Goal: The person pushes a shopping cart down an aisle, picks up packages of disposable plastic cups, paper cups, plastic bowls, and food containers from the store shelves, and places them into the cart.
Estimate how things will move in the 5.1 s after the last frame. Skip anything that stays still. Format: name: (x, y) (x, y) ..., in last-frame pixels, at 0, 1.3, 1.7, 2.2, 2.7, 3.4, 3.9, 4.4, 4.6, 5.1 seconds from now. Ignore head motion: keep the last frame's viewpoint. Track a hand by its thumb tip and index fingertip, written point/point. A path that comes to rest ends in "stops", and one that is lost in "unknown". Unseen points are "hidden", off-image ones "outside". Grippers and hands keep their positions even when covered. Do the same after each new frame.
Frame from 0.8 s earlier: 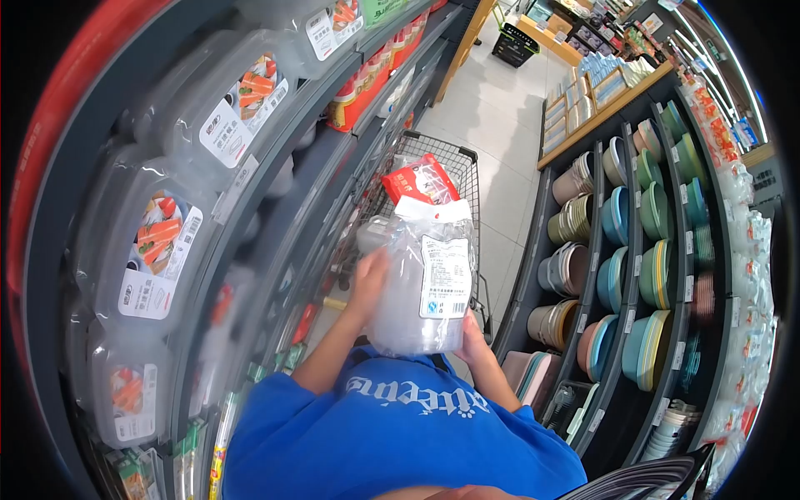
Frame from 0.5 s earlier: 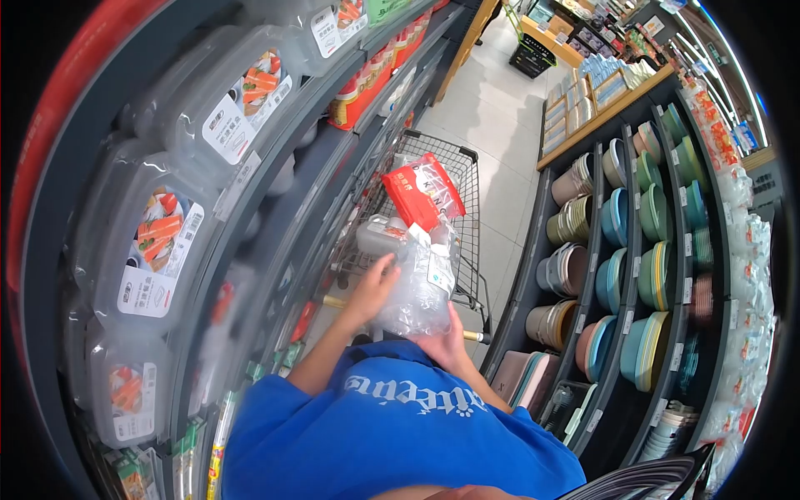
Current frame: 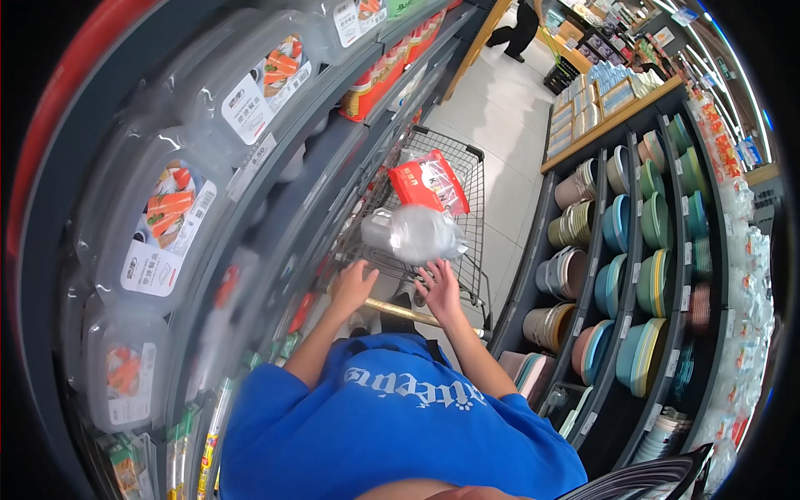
clear pack of plastic bowls: (422, 235) (457, 233) stops
wire shopping cart: (422, 225) (449, 203) (454, 199) (458, 193) (477, 189) (494, 176) (501, 146) (507, 114) (508, 106) (514, 98)
left hand: (374, 273)/(365, 264) (339, 257)/(331, 255) (342, 256)/(333, 260) (346, 253)/(337, 256) (355, 239)/(346, 241) (373, 227)/(366, 228) (390, 205)/(382, 204) (403, 174)/(395, 174) (406, 168)/(398, 169) (415, 144)/(407, 146)
right hand: (448, 263)/(432, 258) (491, 319)/(489, 315) (490, 322)/(490, 316) (494, 320)/(493, 314) (495, 322)/(494, 315) (511, 303)/(509, 298) (529, 260)/(526, 259) (534, 222)/(531, 221) (535, 215)/(532, 215) (533, 201)/(531, 196)

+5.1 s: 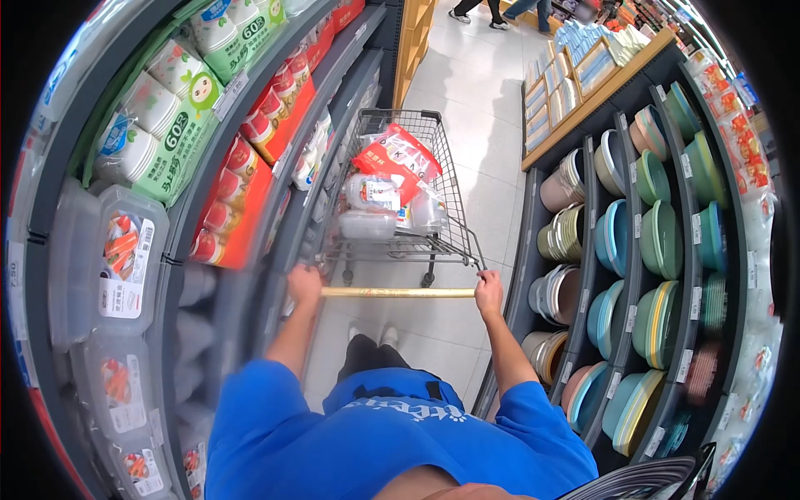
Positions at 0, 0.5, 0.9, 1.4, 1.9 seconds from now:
wire shopping cart: (401, 197) (408, 170) (409, 147) (414, 130) (420, 112)
left hand: (312, 268)/(306, 269) (320, 232)/(311, 232) (328, 209)/(320, 214) (336, 195)/(330, 201) (346, 174)/(342, 180)
right hand: (483, 281)/(480, 274) (484, 252)/(486, 252) (489, 226)/(491, 229) (496, 199)/(499, 205) (500, 177)/(505, 183)

